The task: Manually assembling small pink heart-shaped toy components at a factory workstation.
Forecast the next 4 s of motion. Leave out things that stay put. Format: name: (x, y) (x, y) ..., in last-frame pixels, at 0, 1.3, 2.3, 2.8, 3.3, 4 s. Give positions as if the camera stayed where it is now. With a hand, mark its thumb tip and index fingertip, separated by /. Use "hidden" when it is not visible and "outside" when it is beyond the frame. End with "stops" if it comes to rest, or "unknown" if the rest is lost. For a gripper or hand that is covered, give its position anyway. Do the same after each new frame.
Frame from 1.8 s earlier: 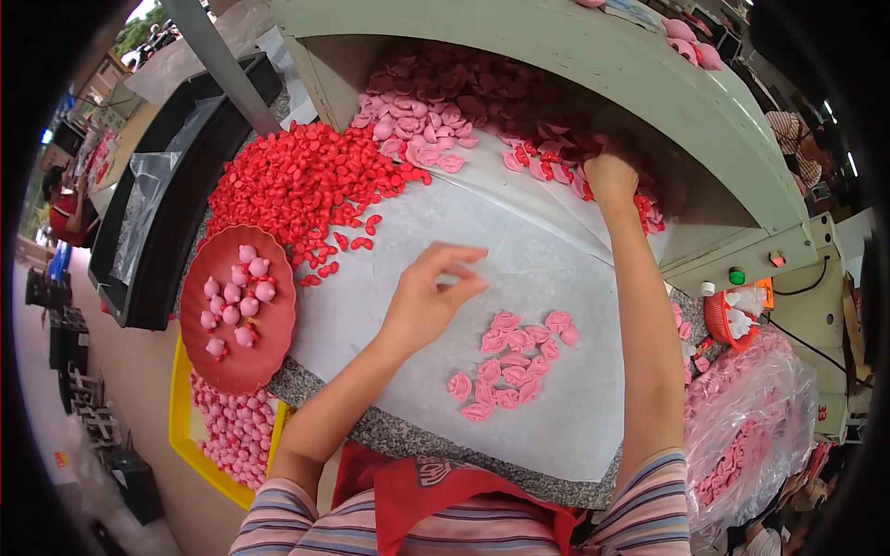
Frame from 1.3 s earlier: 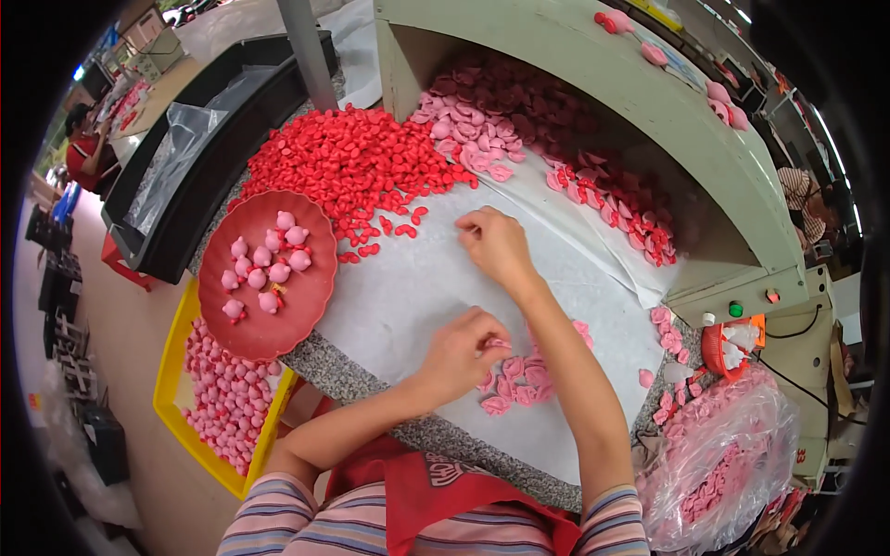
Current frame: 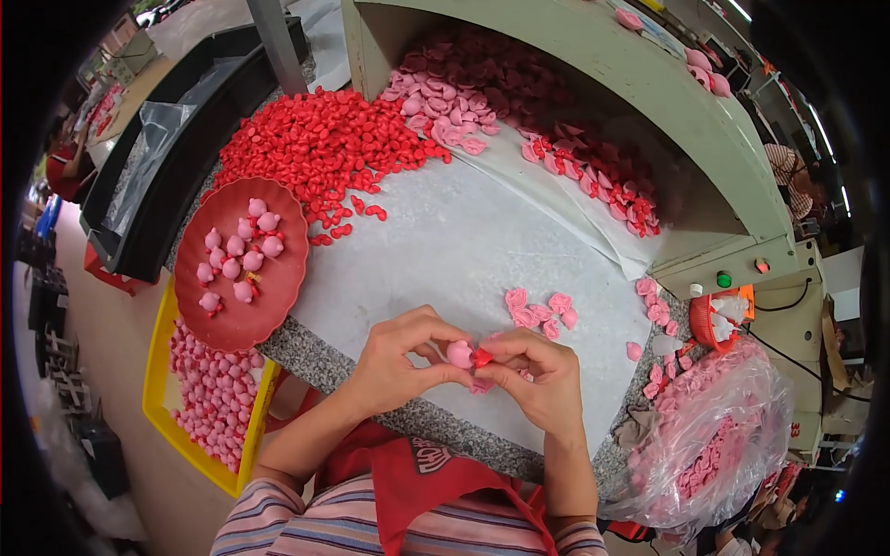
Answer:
pink plastic toy shell: (459, 354) (479, 362) (546, 183) hidden hidden hidden
small red plastic piece: (481, 357) (495, 366) (561, 186) hidden hidden hidden
pink plastic toy shell: hidden hidden hidden hidden (381, 302) (445, 330)
small red plastic piece: hidden hidden hidden hidden (445, 253) (462, 334)
left hand: (464, 371)/(464, 339) (479, 373)/(478, 357) (511, 217)/(497, 194) (468, 361)/(474, 339) (371, 302)/(382, 278) (434, 341)/(447, 310)
right hand: (484, 368)/(486, 346) (477, 375)/(492, 355) (552, 188)/(565, 179) (457, 204)/(457, 186) (433, 259)/(428, 240) (456, 345)/(458, 322)

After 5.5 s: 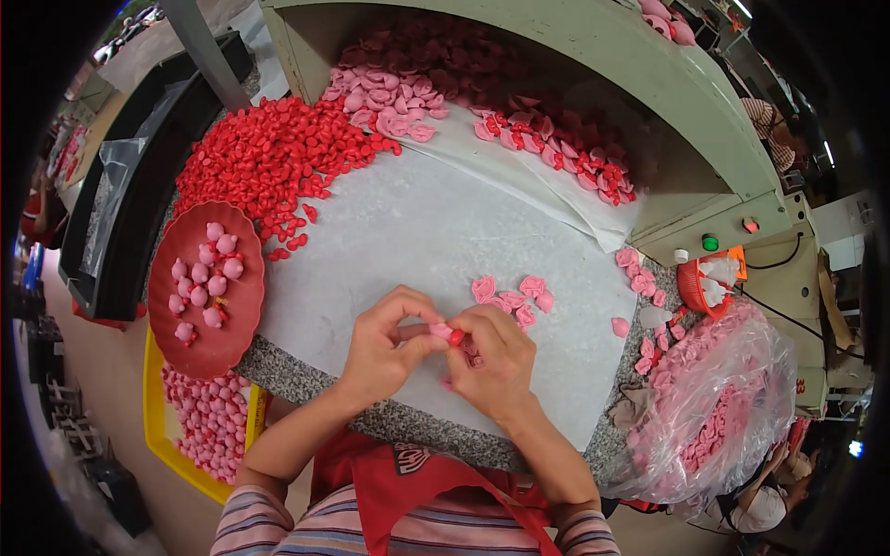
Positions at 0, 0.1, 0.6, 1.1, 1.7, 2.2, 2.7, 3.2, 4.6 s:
pink plastic toy shell: (441, 332) (464, 298) (470, 261) (477, 221) hidden hidden hidden hidden hidden
small red plastic piece: (456, 338) (479, 304) (487, 263) (495, 218) hidden hidden hidden hidden hidden
pink plastic toy shell: hidden hidden hidden hidden hidden (376, 320) (377, 313) (385, 321) (396, 332)
small red plastic piece: hidden hidden hidden hidden hidden hidden (425, 275) (420, 319) (417, 331)
left hand: (442, 338)/(440, 321) (465, 301)/(462, 283) (497, 294)/(502, 272) (472, 230)/(478, 211) (488, 287)/(494, 262) (381, 325)/(381, 306) (370, 314)/(376, 291) (385, 336)/(384, 302) (383, 320)/(393, 315)
right hand: (457, 336)/(458, 323) (478, 299)/(482, 286) (569, 109)/(573, 100) (479, 238)/(497, 214) (579, 122)/(591, 119) (398, 158)/(401, 141) (431, 285)/(419, 269) (421, 331)/(414, 303) (423, 346)/(414, 323)

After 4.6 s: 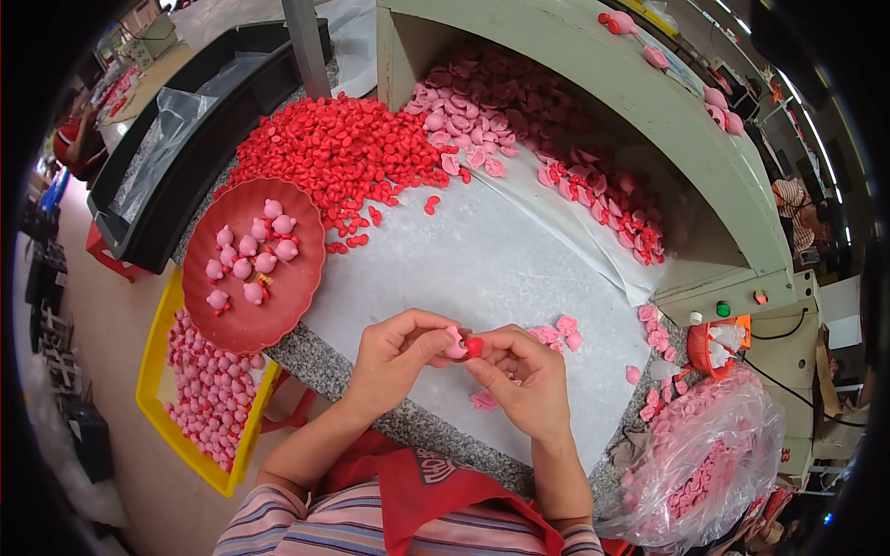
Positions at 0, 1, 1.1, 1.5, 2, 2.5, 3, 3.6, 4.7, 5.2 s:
pink plastic toy shell: (455, 343) (459, 359) (459, 351) (465, 345) (542, 230) hidden hidden hidden hidden hidden
small red plastic piece: (473, 346) (475, 364) (474, 357) (481, 347) (556, 236) hidden hidden hidden hidden hidden
pink plastic toy shell: hidden hidden hidden hidden (484, 394) (484, 394) (487, 400) (489, 403) (510, 372) hidden
small red plastic piece: (431, 204) (431, 204) (431, 204) (431, 204) (431, 204) (429, 209) (541, 339) (501, 405) (520, 382) hidden
left hand: (446, 331)/(454, 328) (459, 364)/(462, 352) (460, 359)/(461, 346) (466, 354)/(463, 338) (538, 259)/(525, 228) (430, 352)/(432, 324) (477, 404)/(484, 386) (483, 410)/(499, 386) (506, 381)/(499, 367) (497, 288)/(490, 245)
right hand: (476, 360)/(472, 339) (459, 370)/(477, 354) (461, 361)/(479, 349) (479, 351)/(492, 339) (548, 234)/(560, 226) (439, 198)/(456, 190) (531, 346)/(527, 326) (494, 418)/(504, 398) (499, 378)/(516, 369) (598, 160)/(609, 147)

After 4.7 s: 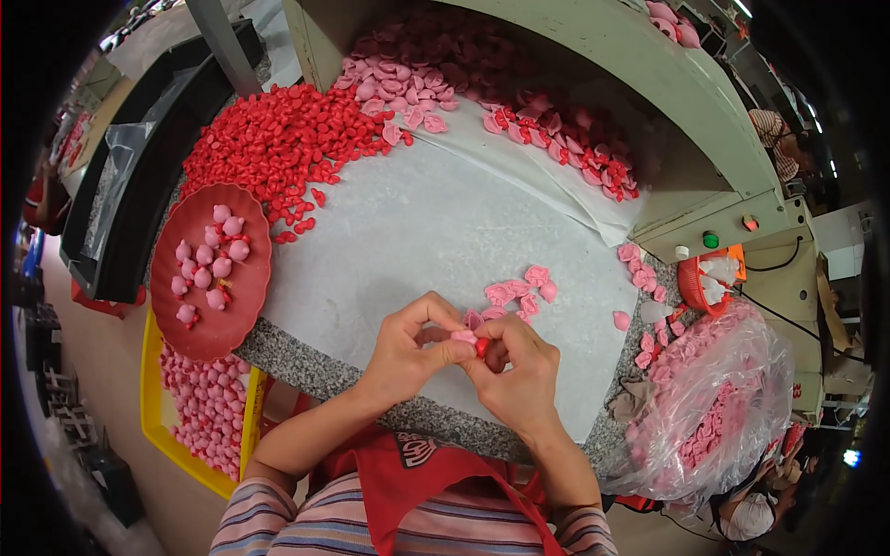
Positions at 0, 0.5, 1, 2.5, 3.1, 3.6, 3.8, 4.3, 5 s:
pink plastic toy shell: hidden hidden hidden (461, 335) (460, 344) (454, 341) (467, 273) hidden hidden
small red plastic piece: hidden hidden (406, 156) (480, 344) (480, 349) (472, 348) (484, 279) hidden hidden
left hand: (469, 347)/(459, 332) (447, 249)/(431, 204) (403, 329)/(406, 312) (457, 356)/(470, 319) (463, 364)/(455, 335) (458, 354)/(450, 329) (470, 276)/(466, 253) (482, 285)/(493, 267) (347, 306)/(348, 279)
right hand: (464, 345)/(480, 332) (546, 99)/(557, 85) (411, 169)/(418, 157) (472, 360)/(480, 329) (460, 378)/(479, 343) (447, 359)/(474, 341) (467, 285)/(488, 267) (522, 115)/(529, 103) (380, 192)/(378, 177)

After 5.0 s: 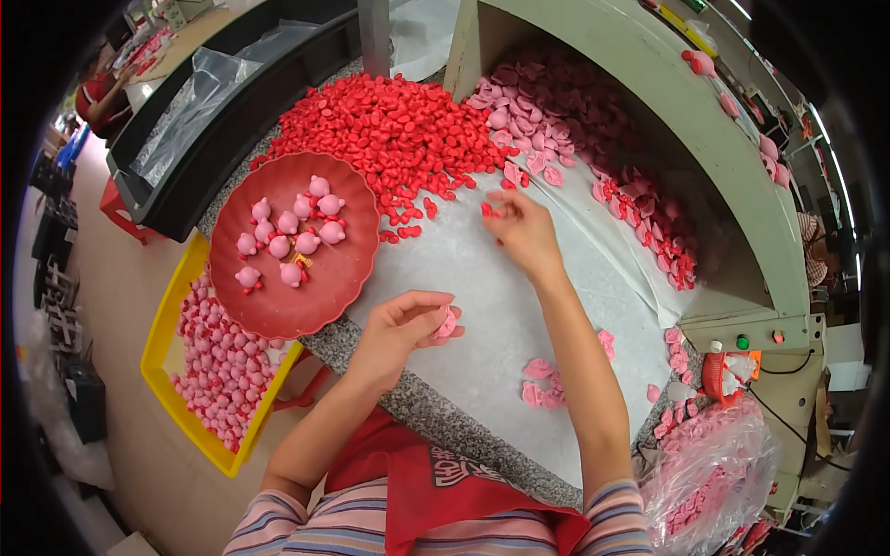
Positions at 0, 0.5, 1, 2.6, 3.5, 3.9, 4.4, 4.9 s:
pink plastic toy shell: (445, 322) (498, 349) (503, 341) hidden hidden hidden hidden hidden
small red plastic piece: (489, 210) (519, 342) (518, 349) hidden hidden hidden hidden hidden
pink plastic toy shell: hidden hidden hidden (536, 361) (535, 337) (537, 347) (540, 364) hidden
small red plastic piece: hidden hidden hidden (535, 264) (550, 349) (547, 355) (553, 374) hidden
left hand: (445, 324)/(449, 297) (483, 360)/(510, 330) (500, 355)/(504, 333) (502, 369)/(521, 355) (530, 343)/(539, 315) (530, 360)/(535, 337) (536, 375)/(540, 354) (606, 202)/(607, 193)
right hand: (491, 221)/(492, 207) (514, 356)/(522, 333) (503, 368)/(517, 344) (542, 267)/(544, 250) (561, 338)/(555, 339) (550, 350)/(552, 345) (533, 385)/(556, 370) (617, 235)/(638, 215)

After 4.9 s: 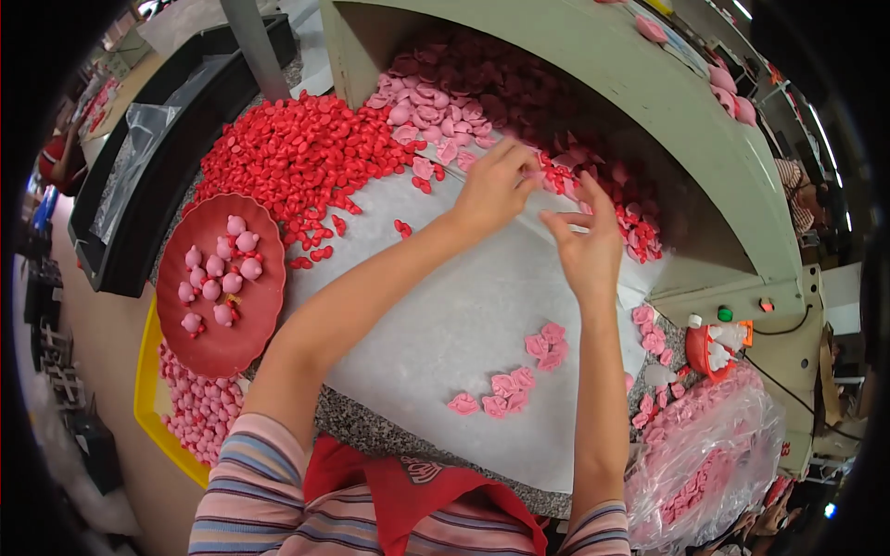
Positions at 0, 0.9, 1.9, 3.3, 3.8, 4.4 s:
pink plastic toy shell: hidden hidden (454, 289) (420, 359) (427, 387) (452, 381)
small red plastic piece: hidden hidden (421, 245) (448, 341) (435, 391) (469, 380)
small red plastic piece: (403, 228) (455, 274) (448, 316) stops
left hand: (533, 179)/(532, 168) (424, 184)/(417, 174) (444, 285)/(453, 270) (411, 344)/(428, 328) (428, 372)/(440, 375) (447, 386)/(457, 370)
right hand: (546, 215)/(570, 188) (445, 285)/(454, 271) (456, 286)/(460, 289) (451, 352)/(447, 328) (444, 394)/(439, 378) (455, 389)/(469, 373)

